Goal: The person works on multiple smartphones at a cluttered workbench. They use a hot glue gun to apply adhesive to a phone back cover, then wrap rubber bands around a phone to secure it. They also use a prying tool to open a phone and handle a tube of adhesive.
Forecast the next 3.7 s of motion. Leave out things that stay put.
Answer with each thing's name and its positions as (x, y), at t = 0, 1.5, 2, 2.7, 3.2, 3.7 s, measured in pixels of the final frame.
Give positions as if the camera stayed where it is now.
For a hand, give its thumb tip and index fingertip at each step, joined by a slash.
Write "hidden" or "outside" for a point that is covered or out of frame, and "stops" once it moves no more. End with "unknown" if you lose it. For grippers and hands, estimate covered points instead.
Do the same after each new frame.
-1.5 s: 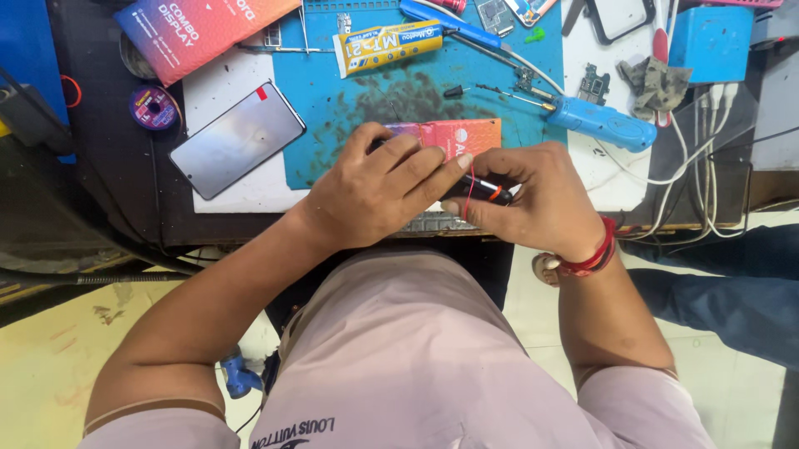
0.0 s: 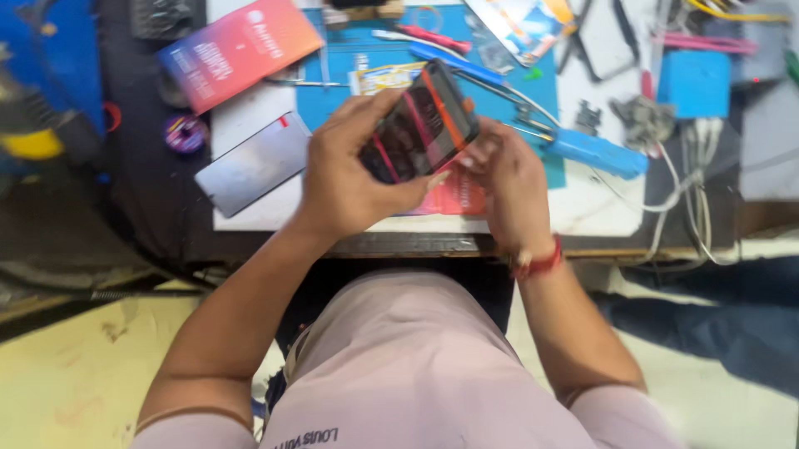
smartphone with printed screen film: (419, 127) (438, 178) (435, 185) (443, 178) (454, 185) (376, 54)
green rubber band: hidden hidden (411, 137) (545, 192) (468, 108) (534, 177)
pink rubber band: (388, 162) (442, 194) (437, 198) (450, 206) (459, 212) hidden
left hand: (439, 189)/(425, 102) (432, 201)/(411, 161) (422, 170)/(409, 143) (451, 247)/(433, 111) (451, 253)/(474, 119) (445, 112)/outside

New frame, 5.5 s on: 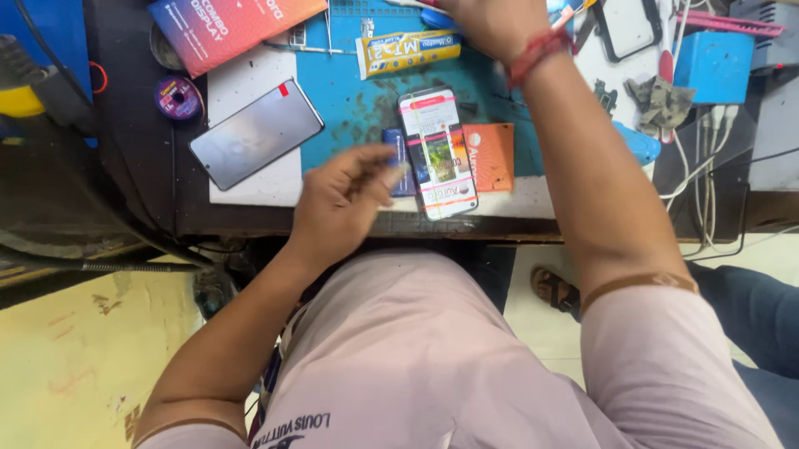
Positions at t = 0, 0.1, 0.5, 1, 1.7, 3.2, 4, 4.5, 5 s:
smartphone with printed screen film: (438, 153) (438, 153) (438, 153) (451, 157) (383, 52) (453, 211) (475, 197) hidden hidden
green rubber band: hidden hidden hidden hidden (364, 82) hidden (463, 184) hidden hidden
pink rubber band: (444, 182) (444, 182) (444, 182) hidden hidden hidden (458, 240) hidden hidden
pink rubber band: hidden (395, 68) (507, 201) (520, 180) (565, 200) (465, 214) (478, 191) hidden hidden
small flattened Aurora display box: (472, 158) (472, 158) (472, 158) (472, 158) (472, 158) (472, 158) (472, 158) (443, 154) (441, 156)
left hand: (395, 174)/(393, 147) (389, 152)/(374, 116) (439, 178)/(446, 171) (451, 222)/(438, 79) (444, 118)/outside (433, 273)/(501, 144) (415, 211)/(344, 78) (401, 193)/(382, 147) (389, 190)/(372, 149)

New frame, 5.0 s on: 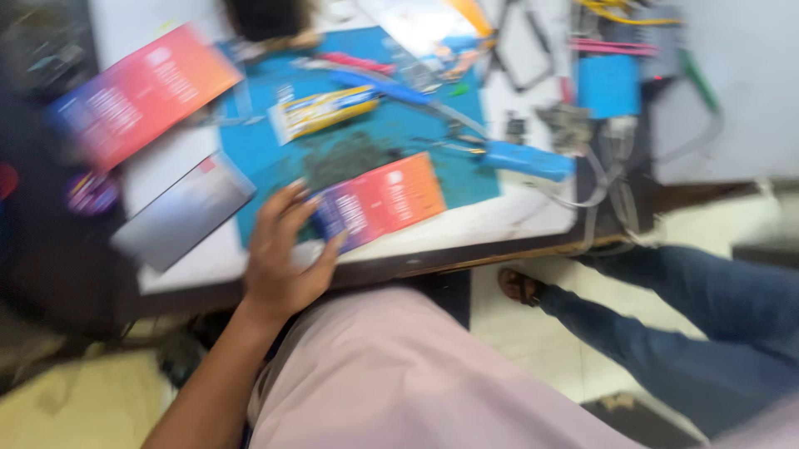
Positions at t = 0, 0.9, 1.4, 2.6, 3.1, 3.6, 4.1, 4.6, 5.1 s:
small flattened Aurora display box: (378, 202) (372, 205) (394, 200) stops
peach smartphone body: hidden hidden hidden (323, 240) (318, 236) (325, 234) (325, 202) (307, 213) (311, 211)
white charging cable: hidden hidden hidden (422, 331) (423, 330) (427, 335) (390, 263) (385, 276) (383, 263)
dirty gray rag: (564, 126) (564, 126) (564, 126) (535, 106) (519, 112) stops
left hand: (337, 236)/(312, 201) (316, 235)/(294, 208) (410, 277)/(382, 219) (293, 239)/(343, 180) (260, 219)/(345, 183) (250, 222)/(345, 182) (247, 200)/(340, 150) (208, 212)/(304, 155) (209, 228)/(316, 163)
right hand: (746, 109)/(771, 101) (745, 175)/(764, 189) (682, 231)/(708, 261) (528, 115)/(548, 103) (518, 166)/(528, 159) (540, 130)/(555, 103) (384, 272)/(392, 264) (381, 285)/(389, 280) (392, 272)/(376, 279)

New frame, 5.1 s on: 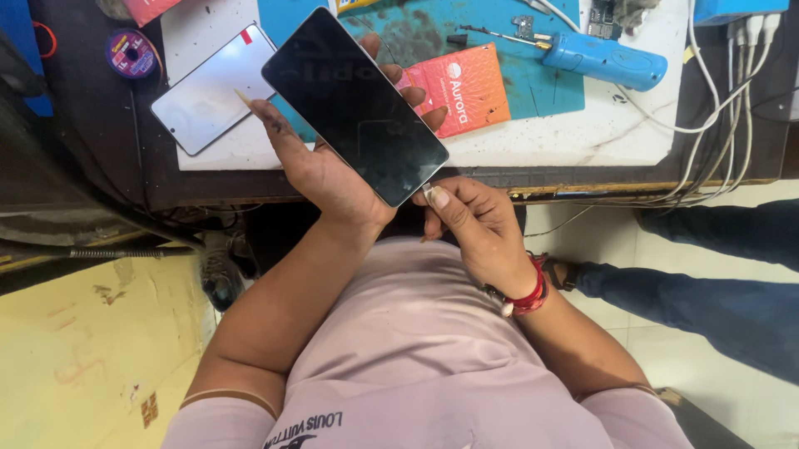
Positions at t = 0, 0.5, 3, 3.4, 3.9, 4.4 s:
peach smartphone body: (356, 107) (366, 117) (414, 108) (404, 111) (402, 130) (422, 127)
white charging cable: (428, 190) (425, 210) (500, 213) (567, 213) stops
left hand: (246, 110)/(366, 50) (278, 113)/(390, 66) (386, 129)/(400, 89) (384, 116)/(392, 91) (392, 126)/(391, 104) (410, 144)/(389, 85)
right hand: (438, 194)/(419, 202) (434, 204)/(420, 215) (704, 92)/(718, 67) (445, 161)/(441, 139) (432, 179)/(434, 178) (437, 171)/(444, 150)

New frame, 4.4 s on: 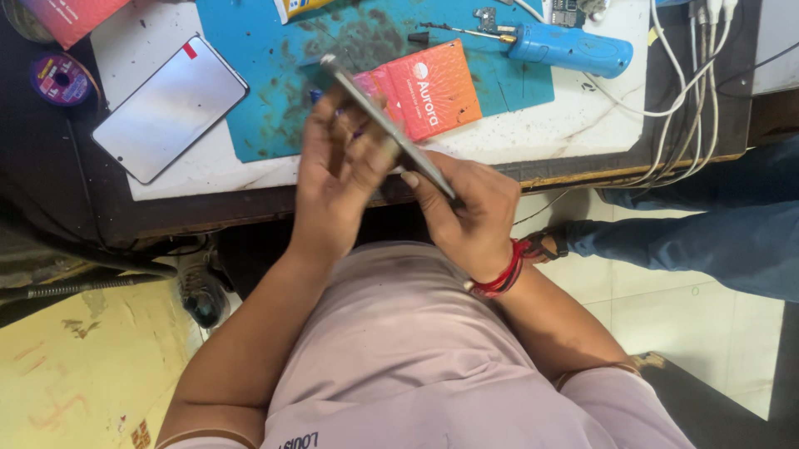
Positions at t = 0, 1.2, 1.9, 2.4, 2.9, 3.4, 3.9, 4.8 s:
peach smartphone body: (392, 131) (393, 114) (392, 112) (373, 116) (378, 117) (378, 117) (385, 117) (387, 102)
peach phone back cover: hidden (396, 113) (395, 112) (375, 116) (382, 116) (383, 117) (390, 117) (391, 107)
blue utility knife: hidden hidden hidden hidden (543, 103) (526, 122) (541, 66) (568, 48)
left hand: (381, 150)/(353, 88) (394, 160)/(368, 79) (388, 157)/(362, 82) (371, 160)/(339, 66) (412, 155)/(382, 71) (414, 156)/(382, 75) (418, 160)/(389, 71) (419, 139)/(422, 81)
right hand: (412, 174)/(417, 153) (447, 158)/(469, 85) (451, 76)/(467, 40) unknown

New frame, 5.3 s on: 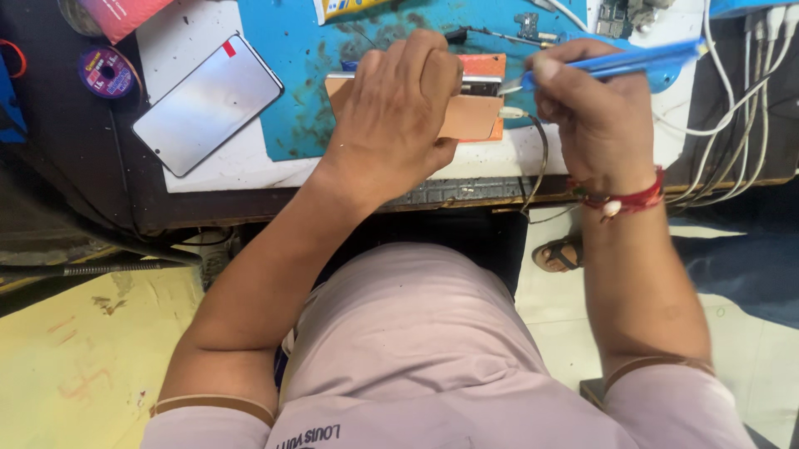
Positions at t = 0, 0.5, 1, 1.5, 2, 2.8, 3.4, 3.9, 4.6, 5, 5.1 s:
peach smartphone body: (437, 95) (432, 83) (437, 86) (425, 107) (420, 111) (409, 119) (418, 120) (426, 114) (427, 126) (432, 124) (431, 120)
peach phone back cover: (431, 115) (433, 105) (431, 115) (413, 143) (401, 155) (274, 136) (163, 68) outside (336, 20) stops
blue utility knife: (614, 65) (539, 35) (500, 33) (462, 57) (468, 63) (440, 130) (436, 149) outside outside outside outside
yellow adhesive tube: (352, 7) (352, 7) (352, 7) (352, 7) (352, 7) (352, 7) (352, 7) (352, 7) (352, 7) outside outside
left hand: (447, 136)/(449, 80) (447, 135)/(438, 86) (448, 146)/(440, 101) (421, 156)/(405, 108) (421, 154)/(383, 113) (282, 149)/(276, 83) (123, 49)/(216, 19) outside (412, 158)/(386, 101) (419, 157)/(390, 90) (416, 134)/(385, 65)
right hand: (549, 67)/(543, 65) (497, 71)/(498, 65) (481, 65)/(490, 78) (460, 64)/(467, 70) (470, 72)/(466, 65) (441, 124)/(445, 70) (430, 170)/(442, 108) (505, 44)/(543, 18) (462, 37)/outside (431, 20)/outside (452, 18)/outside

